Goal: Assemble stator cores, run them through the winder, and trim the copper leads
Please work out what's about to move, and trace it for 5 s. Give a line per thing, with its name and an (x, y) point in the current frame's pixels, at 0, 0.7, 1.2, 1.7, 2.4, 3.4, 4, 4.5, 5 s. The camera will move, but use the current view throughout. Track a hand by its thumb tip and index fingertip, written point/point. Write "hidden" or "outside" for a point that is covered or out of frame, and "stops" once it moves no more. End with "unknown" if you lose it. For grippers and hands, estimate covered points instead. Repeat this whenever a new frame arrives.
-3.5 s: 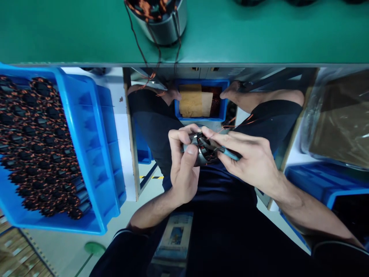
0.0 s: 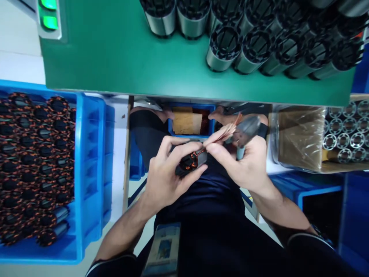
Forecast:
copper-wound stator: (191, 161) (187, 156) (183, 153) (186, 152) (180, 128) (189, 154) (193, 156) (193, 132) (188, 137)
blue-handled wire cutters: (238, 142) (220, 169) (213, 171) (210, 167) (193, 131) (213, 161) (217, 166) (202, 130) (207, 140)
right hand: (204, 142)/(207, 150) (214, 172)/(204, 161) (212, 177)/(197, 165) (205, 171)/(198, 166) (186, 126)/(191, 136) (209, 164)/(197, 152) (216, 166)/(201, 154) (202, 135)/(199, 135) (209, 141)/(198, 126)

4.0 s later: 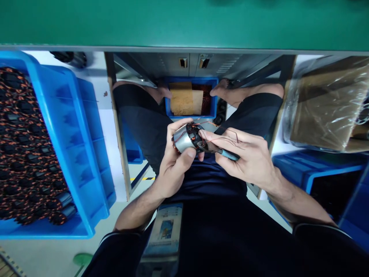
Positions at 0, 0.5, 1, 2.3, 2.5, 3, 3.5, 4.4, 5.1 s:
copper-wound stator: (187, 138) (192, 110) (182, 115) (191, 139) (189, 134) (190, 130) (190, 134) (116, 157) (81, 201)
blue-handled wire cutters: (218, 149) (202, 108) (206, 118) (209, 137) (205, 130) (208, 131) (214, 138) (197, 122) (181, 131)
left hand: (196, 148)/(191, 124) (190, 104)/(191, 103) (172, 99)/(179, 102) (182, 124)/(185, 129) (183, 115)/(182, 125) (182, 119)/(187, 120) (187, 128)/(190, 121) (125, 164)/(110, 152) (87, 206)/(88, 195)
right hand: (217, 149)/(197, 136) (201, 114)/(198, 114) (209, 120)/(195, 102) (212, 135)/(192, 119) (203, 128)/(189, 116) (214, 135)/(194, 111) (216, 138)/(192, 118) (197, 125)/(187, 115) (180, 133)/(175, 130)

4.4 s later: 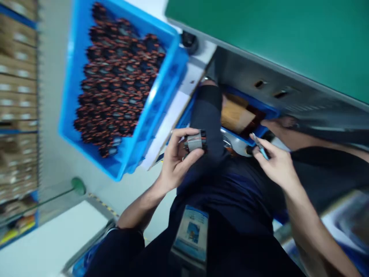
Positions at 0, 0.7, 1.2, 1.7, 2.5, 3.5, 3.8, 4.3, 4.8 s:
copper-wound stator: (195, 142) (124, 149) (121, 151) hidden hidden hidden hidden hidden hidden
blue-handled wire cutters: (259, 147) (239, 144) (243, 142) (207, 112) (128, 78) stops
left hand: (200, 152)/(192, 135) (126, 156)/(130, 148) (126, 151)/(126, 144) (121, 151)/(122, 144) (124, 152)/(120, 147) outside/(364, 243) outside outside unknown
right hand: (254, 149)/(250, 135) (232, 145)/(228, 140) (230, 146)/(232, 132) (208, 143)/(183, 104) (139, 118)/(129, 105) outside outside outside unknown

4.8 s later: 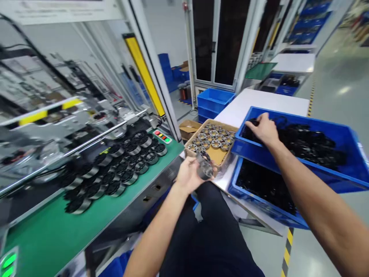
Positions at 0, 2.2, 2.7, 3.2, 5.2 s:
steel stator core: (204, 161) hidden (147, 209) (144, 209) hidden
steel stator core: (206, 172) hidden (154, 226) (152, 228) hidden
black plastic insulator cap: hidden (163, 208) (153, 204) (151, 204) hidden
black plastic insulator cap: hidden (170, 208) (166, 220) (158, 220) hidden
right hand: (246, 115)/(253, 118) (163, 232)/(157, 204) (168, 221)/(163, 212) (165, 236)/(153, 220) (168, 263)/(169, 232)

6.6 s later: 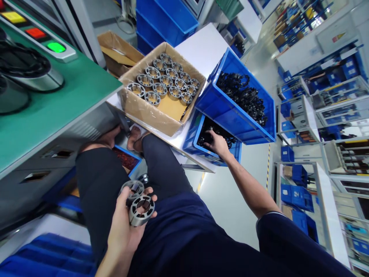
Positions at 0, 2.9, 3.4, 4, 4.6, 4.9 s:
steel stator core: (141, 209) (87, 239) (64, 242) (29, 246) outside outside
steel stator core: (132, 191) (102, 269) (91, 263) (77, 256) (61, 267) outside
black plastic insulator cap: hidden (102, 232) (106, 226) (54, 230) (13, 258) outside
black plastic insulator cap: hidden (104, 198) (107, 196) (134, 203) (101, 241) (101, 242)
left hand: (134, 187)/(142, 186) (77, 267)/(102, 204) unknown
right hand: (203, 141)/(206, 135) (103, 258)/(83, 218) (105, 255)/(90, 213) (140, 208)/(123, 190) (110, 273)/(89, 236) outside/(91, 230)

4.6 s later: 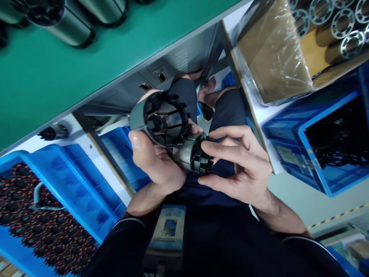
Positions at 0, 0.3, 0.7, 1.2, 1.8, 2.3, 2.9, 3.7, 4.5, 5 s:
steel stator core: (152, 121) (140, 133) (138, 146) (136, 159) (142, 166) (143, 148) (143, 133) (15, 49) hidden hidden
steel stator core: (186, 152) (187, 155) (186, 157) (184, 159) (184, 165) hidden hidden hidden hidden hidden
black plastic insulator cap: (166, 119) (153, 133) (148, 145) (144, 158) (151, 165) (157, 148) (162, 133) outside hidden hidden
black plastic insulator cap: (202, 155) (204, 156) (203, 155) (200, 159) (198, 166) (196, 146) hidden hidden hidden hidden
right hand: (196, 182)/(204, 144) (193, 182)/(210, 140) (194, 180)/(210, 138) (194, 185)/(208, 142) (188, 185)/(200, 147) (201, 166)/(194, 135) (221, 152)/(211, 84) unknown

